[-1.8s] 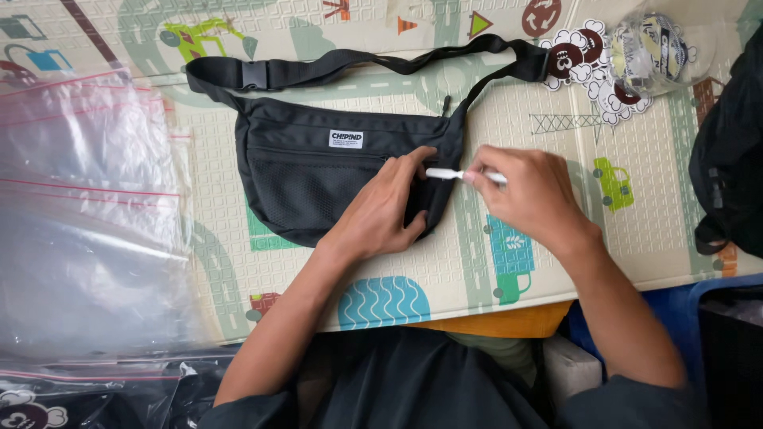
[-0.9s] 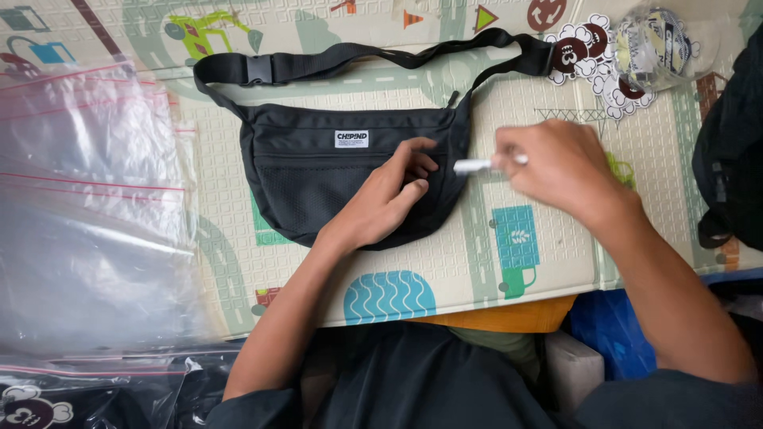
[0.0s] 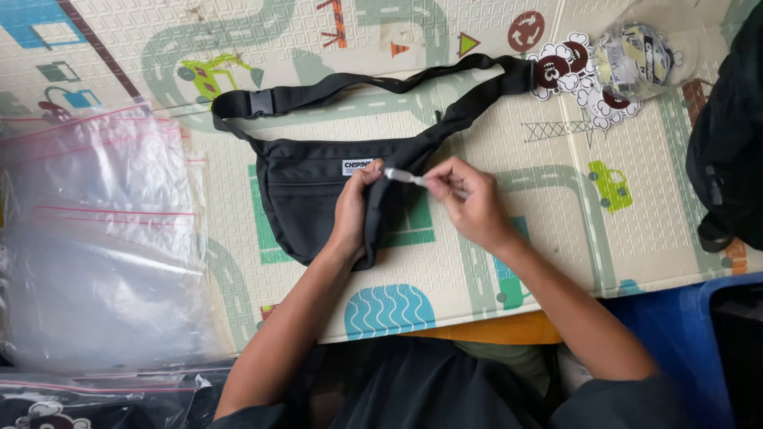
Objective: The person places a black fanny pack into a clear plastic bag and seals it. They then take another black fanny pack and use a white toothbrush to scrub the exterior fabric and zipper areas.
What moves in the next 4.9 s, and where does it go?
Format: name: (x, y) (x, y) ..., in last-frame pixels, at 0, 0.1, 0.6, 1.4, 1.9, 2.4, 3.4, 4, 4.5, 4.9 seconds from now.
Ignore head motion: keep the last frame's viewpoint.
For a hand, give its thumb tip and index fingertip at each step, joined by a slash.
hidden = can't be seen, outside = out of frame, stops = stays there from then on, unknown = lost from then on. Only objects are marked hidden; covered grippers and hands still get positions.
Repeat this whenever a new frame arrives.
black fanny pack with white label: (334, 194) (335, 195) (335, 195) (358, 195) (367, 189) (383, 182) (394, 181) stops
white toothbrush: (427, 184) (445, 151) (433, 169) (513, 140) (446, 239) (487, 209) (439, 246) (546, 173) (535, 164) (436, 252)
left hand: (378, 173)/(375, 183) (377, 172)/(373, 183) (377, 169)/(379, 177) (433, 215)/(435, 204) (410, 227)/(426, 190) (433, 227)/(431, 188) (425, 180)/(425, 190) (428, 178)/(425, 188) stops
right hand: (433, 180)/(429, 177) (451, 156)/(445, 153) (435, 181)/(431, 181) (519, 146)/(513, 144) (459, 237)/(457, 238) (498, 209)/(495, 204) (450, 242)/(450, 239) (547, 186)/(546, 183) (538, 168)/(534, 166) (443, 247)/(443, 244)

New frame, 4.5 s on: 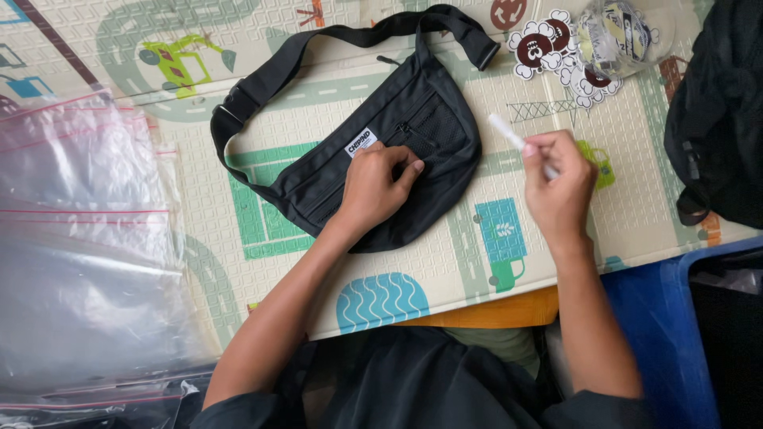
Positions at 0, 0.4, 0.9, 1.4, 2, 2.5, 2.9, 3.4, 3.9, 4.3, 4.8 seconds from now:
black fanny pack with white label: (381, 164) (381, 164) (380, 162) (385, 162) (407, 139) (408, 127) (406, 122) (408, 148) stops
white toothbrush: (523, 145) (427, 240) (447, 242) (488, 177) (451, 194) (372, 236) (372, 234) (372, 269) (419, 246) (361, 255) (437, 242)
left hand: (417, 165)/(417, 172) (415, 161)/(417, 170) (412, 156)/(418, 158) (374, 243)/(373, 234) (393, 176)/(399, 176) (367, 157)/(375, 158) (364, 152)/(373, 153) (377, 167)/(402, 172) (352, 199)/(360, 195) (350, 195)/(361, 191) (379, 224)/(373, 209)
right hand: (527, 149)/(523, 148) (435, 234)/(434, 231) (449, 239)/(447, 235) (496, 175)/(496, 175) (450, 201)/(449, 199) (377, 231)/(380, 234) (376, 226)/(381, 228) (378, 266)/(376, 263) (429, 247)/(428, 245) (362, 257)/(363, 256) (444, 246)/(446, 248)

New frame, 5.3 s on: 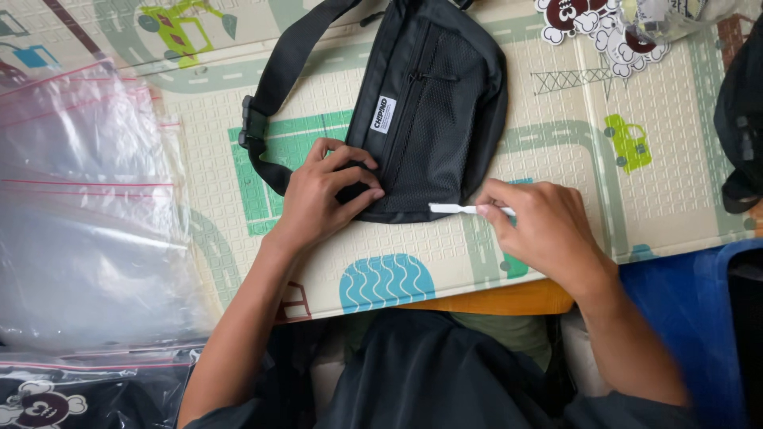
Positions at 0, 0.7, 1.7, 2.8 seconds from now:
black fanny pack with white label: (420, 123) (425, 121) (358, 161) (422, 33)
white toothbrush: (472, 210) (510, 169) (491, 32) outside
left hand: (380, 189)/(373, 187) (426, 221)/(431, 186) (342, 206)/(313, 208) (328, 37)/outside
right hand: (483, 212)/(482, 210) (520, 170)/(516, 163) (485, 31)/(490, 40) (530, 29)/(519, 43)

